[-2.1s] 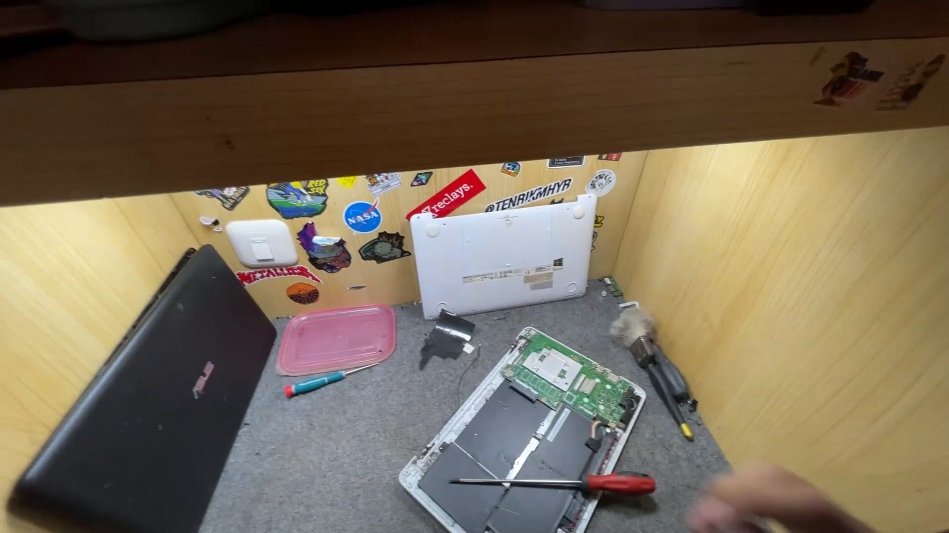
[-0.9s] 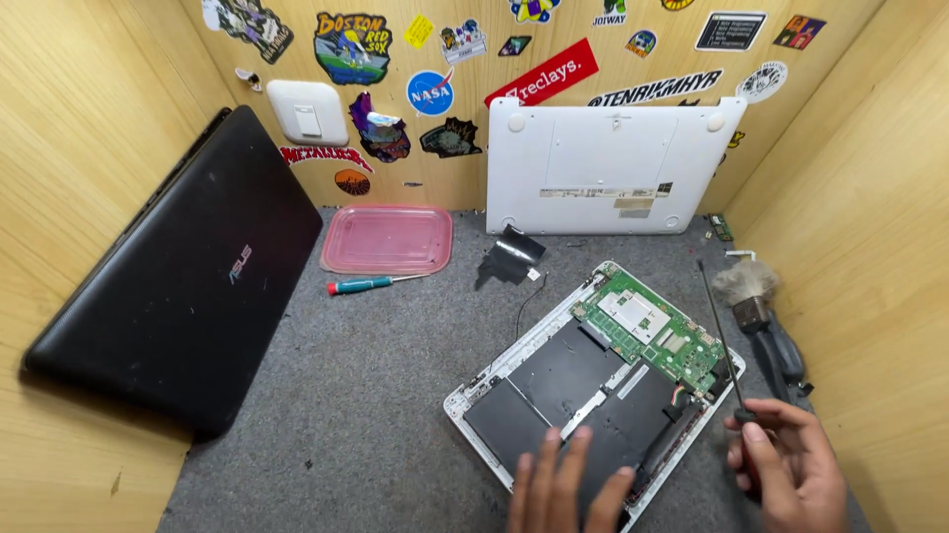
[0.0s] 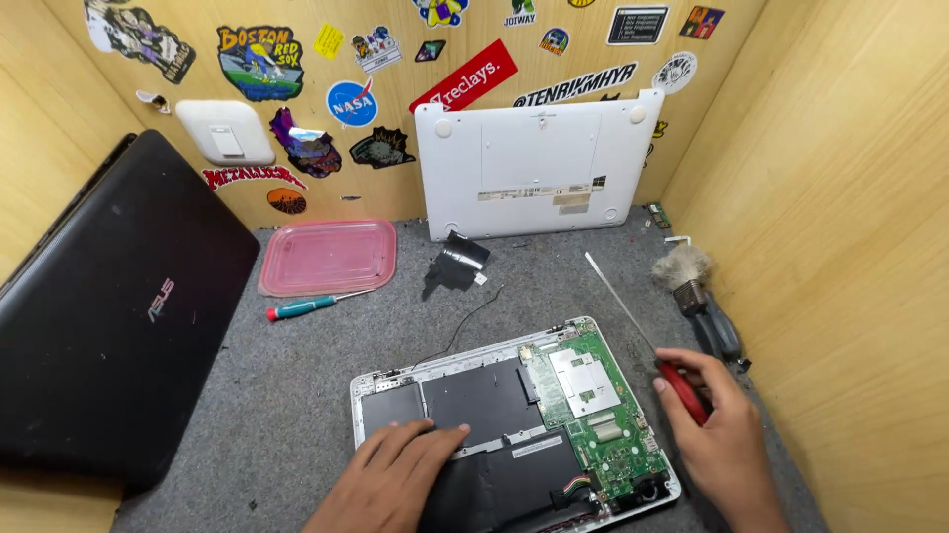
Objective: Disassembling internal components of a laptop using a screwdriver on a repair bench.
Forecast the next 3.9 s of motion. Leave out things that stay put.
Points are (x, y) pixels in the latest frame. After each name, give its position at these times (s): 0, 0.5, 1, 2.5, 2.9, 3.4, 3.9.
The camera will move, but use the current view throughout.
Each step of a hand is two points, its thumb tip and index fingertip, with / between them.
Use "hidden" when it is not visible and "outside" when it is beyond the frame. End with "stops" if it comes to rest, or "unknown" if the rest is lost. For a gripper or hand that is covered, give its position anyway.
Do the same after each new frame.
red-handled screwdriver: (661, 364) (651, 378) stops
opened white laptop with exposed battery and motherboard: (512, 437) (515, 445) (527, 457) (403, 466) (416, 472) (437, 487) (442, 487)
left hand: outside/(468, 430) (563, 527)/(500, 442) (569, 508)/(530, 464) (361, 446)/(367, 401) (352, 445)/(364, 403) (350, 448)/(362, 399) (334, 415)/(359, 387)
right hand: (660, 384)/(658, 354) (653, 400)/(644, 369) (654, 402)/(644, 373) outside/(506, 455) outside/(504, 451) stops

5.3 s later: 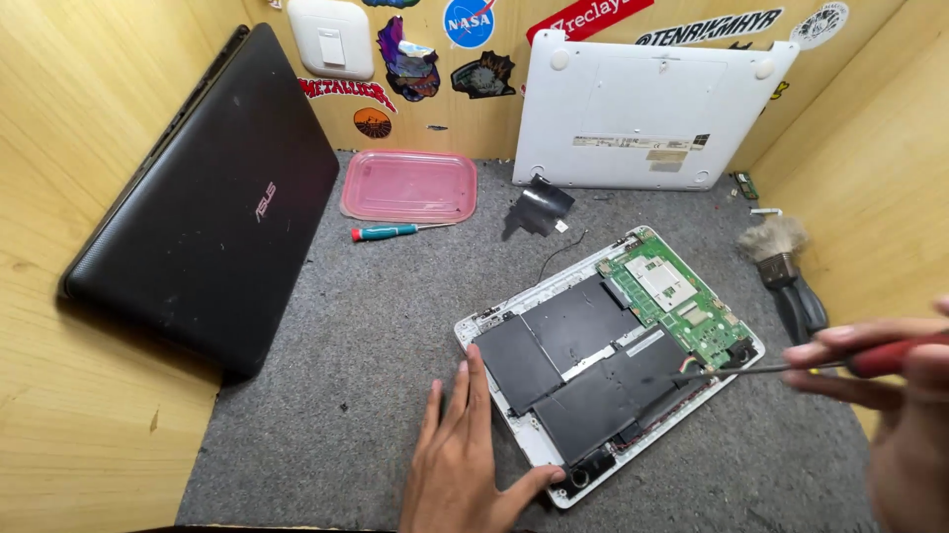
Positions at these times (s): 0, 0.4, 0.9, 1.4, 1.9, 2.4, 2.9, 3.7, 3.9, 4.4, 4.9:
red-handled screwdriver: (848, 363) (638, 391) (623, 383) (616, 396) (617, 395) (620, 393) (623, 400) (625, 379) (610, 390) (595, 353) (582, 349)
left hand: (570, 476)/(470, 355) (540, 466)/(508, 387) (541, 465)/(507, 386) (539, 463)/(507, 387) (541, 466)/(507, 388) (541, 465)/(508, 389) (541, 464)/(507, 387) (543, 464)/(508, 386) (542, 464)/(508, 386) (534, 448)/(511, 383) (552, 405)/(583, 386)
right hand: (946, 345)/(923, 301) (679, 381)/(679, 357) (658, 371)/(667, 344) (633, 384)/(635, 351) (636, 390)/(641, 362) (645, 389)/(642, 362) (644, 401)/(644, 370) (660, 370)/(653, 346) (616, 399)/(618, 371) (596, 356)/(604, 341) (568, 370)/(572, 358)

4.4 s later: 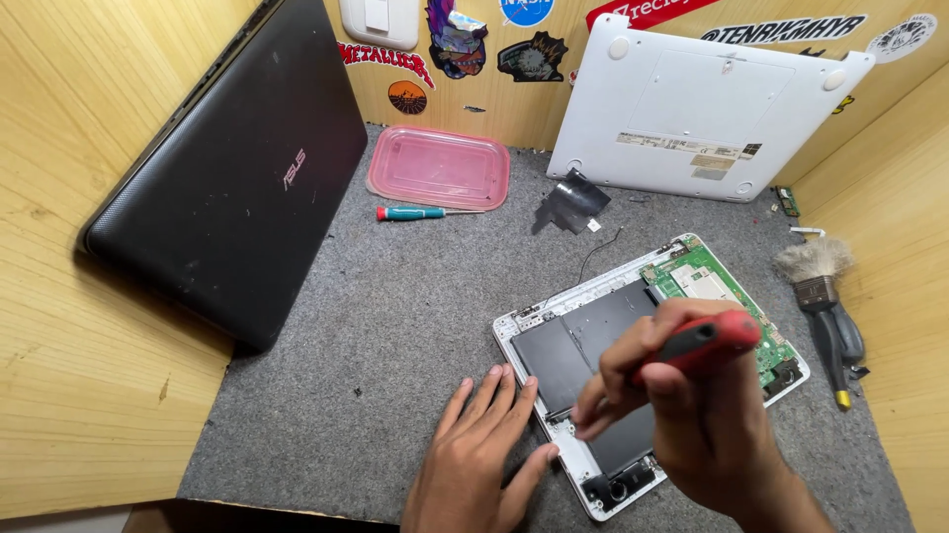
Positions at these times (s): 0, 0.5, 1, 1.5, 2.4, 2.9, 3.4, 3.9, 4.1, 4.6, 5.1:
red-handled screwdriver: (655, 363) (632, 353) (604, 378) (615, 394) (648, 374) (666, 384) (641, 353) (621, 385) (654, 394) (640, 386) (663, 394)
left hand: (555, 450)/(534, 381) (587, 410)/(621, 393) (577, 414)/(607, 401) (597, 424)/(612, 413) (572, 468)/(582, 378) (608, 411)/(628, 395) (590, 390)/(616, 383) (603, 446)/(605, 339) (634, 415)/(650, 402) (683, 446)/(659, 403) (661, 436)/(683, 390)
right hand: (656, 366)/(657, 348) (621, 379)/(622, 365) (631, 354)/(626, 347) (634, 369)/(641, 359) (614, 391)/(632, 361) (682, 387)/(701, 349) (656, 282)/(718, 338) (625, 324)/(622, 317) (633, 335)/(614, 305) (627, 324)/(681, 326) (686, 389)/(674, 356)

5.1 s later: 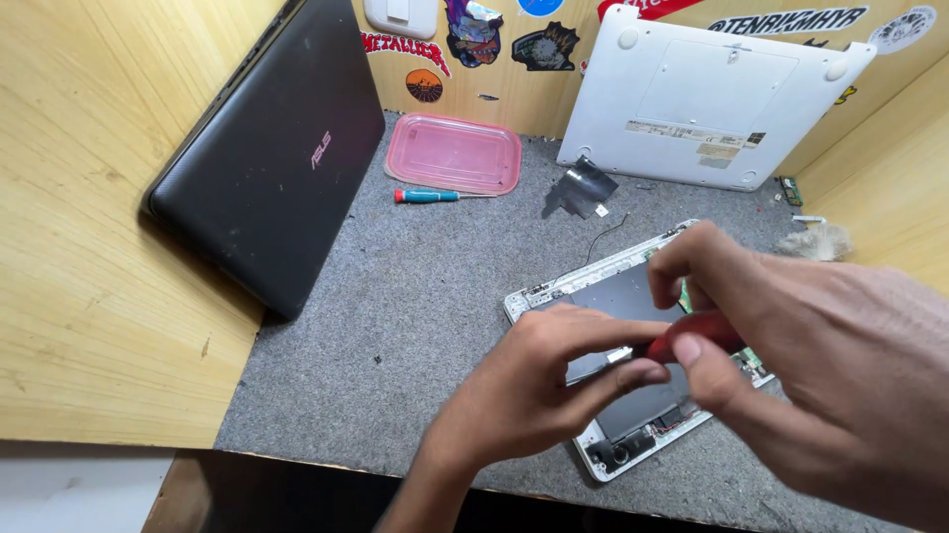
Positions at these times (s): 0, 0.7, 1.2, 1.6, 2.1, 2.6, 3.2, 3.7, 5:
red-handled screwdriver: (664, 345) (661, 342) (658, 342) (657, 351) (647, 335) (663, 333) (681, 311) (779, 282) (783, 341)
left hand: (661, 378)/(682, 339) (651, 370)/(659, 325) (649, 366)/(654, 335) (666, 382)/(669, 360) (672, 382)/(649, 330) (655, 360)/(657, 297) (555, 363)/(548, 314) (550, 400)/(556, 383) (567, 396)/(559, 425)
right hand: (684, 340)/(675, 313) (680, 374)/(618, 312) (707, 342)/(664, 317) (696, 346)/(671, 326) (677, 343)/(662, 304) (698, 340)/(653, 311) (749, 315)/(721, 243) (886, 291)/(901, 223) (850, 367)/(865, 352)

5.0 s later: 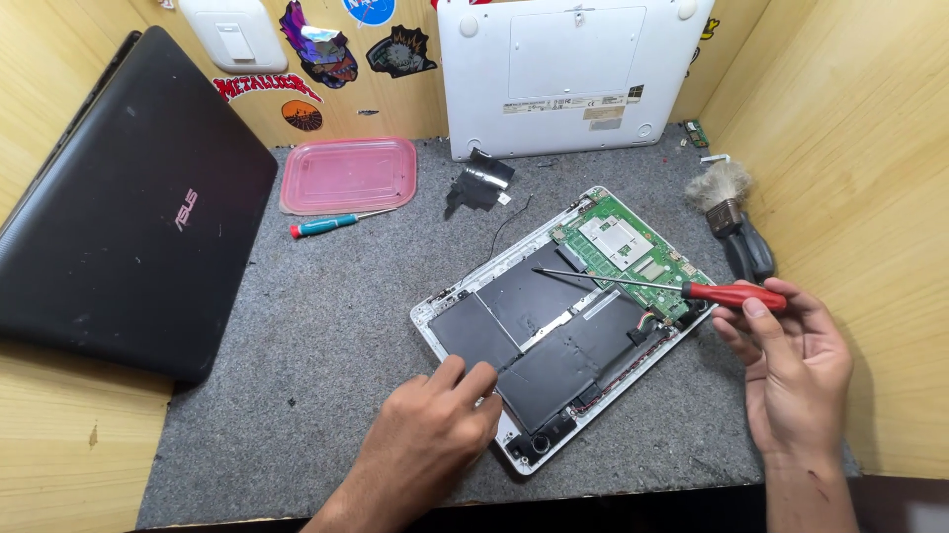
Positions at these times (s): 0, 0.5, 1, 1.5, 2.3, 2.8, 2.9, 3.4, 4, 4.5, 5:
left hand: (473, 397)/(468, 428) (496, 453)/(500, 405) (504, 450)/(501, 413) (490, 436)/(499, 413) (499, 423)/(503, 419) (497, 430)/(513, 429) (507, 437)/(510, 426) (502, 430)/(518, 431) (500, 440)/(499, 434) (487, 429)/(489, 434) (479, 446)/(485, 439)
right hand: (755, 305)/(770, 286) (751, 308)/(765, 289) (744, 307)/(755, 289) (735, 313)/(748, 294) (757, 309)/(768, 294) (748, 312)/(763, 294) (746, 314)/(760, 293) (745, 311)/(757, 295) (738, 312)/(753, 294) (741, 311)/(753, 299) (733, 312)/(743, 301)

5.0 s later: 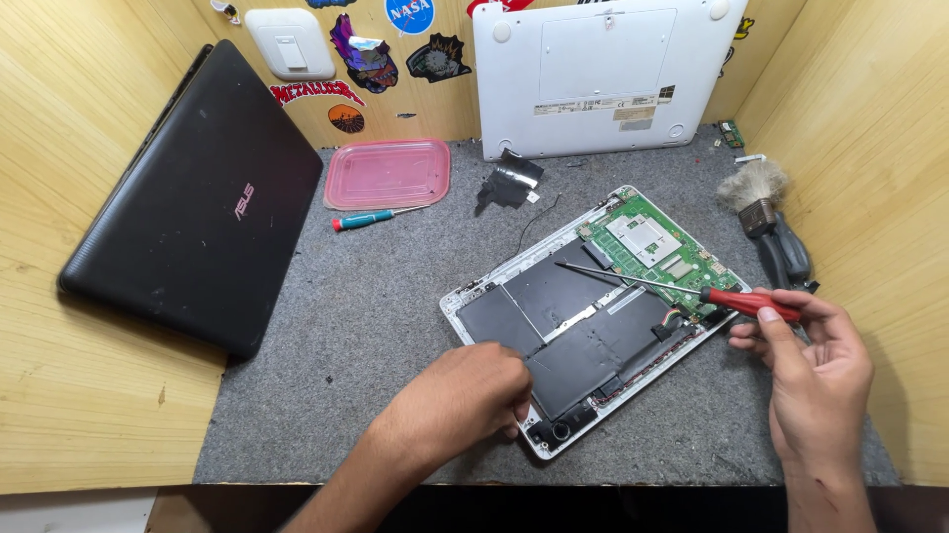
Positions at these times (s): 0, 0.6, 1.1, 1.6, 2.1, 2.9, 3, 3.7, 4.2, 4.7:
red-handled screwdriver: (709, 296) (714, 296) (732, 298) (852, 267) (838, 275) (837, 275) (839, 274) (710, 287) stops
opened white laptop with exposed battery and motherboard: (592, 318) (592, 318) (592, 318) (594, 311) (591, 320) (586, 317) (586, 317) (560, 335) stops
left hand: (502, 430)/(508, 424) (428, 375)/(423, 371) (330, 378)/(339, 360) (619, 407)/(602, 330) (662, 343)/(622, 300) (665, 315)/(646, 321) (665, 318)/(647, 320) (638, 369)/(616, 350) (639, 359)/(627, 362) (610, 405)/(589, 323)
right hand: (763, 309)/(774, 298) (773, 310)/(808, 290) (794, 310)/(835, 296) (895, 328)/outside (878, 325)/(938, 332) (880, 319)/(932, 324) (880, 319)/(932, 324) (717, 334)/(709, 307) (705, 332)/(690, 309) (703, 333)/(690, 308)

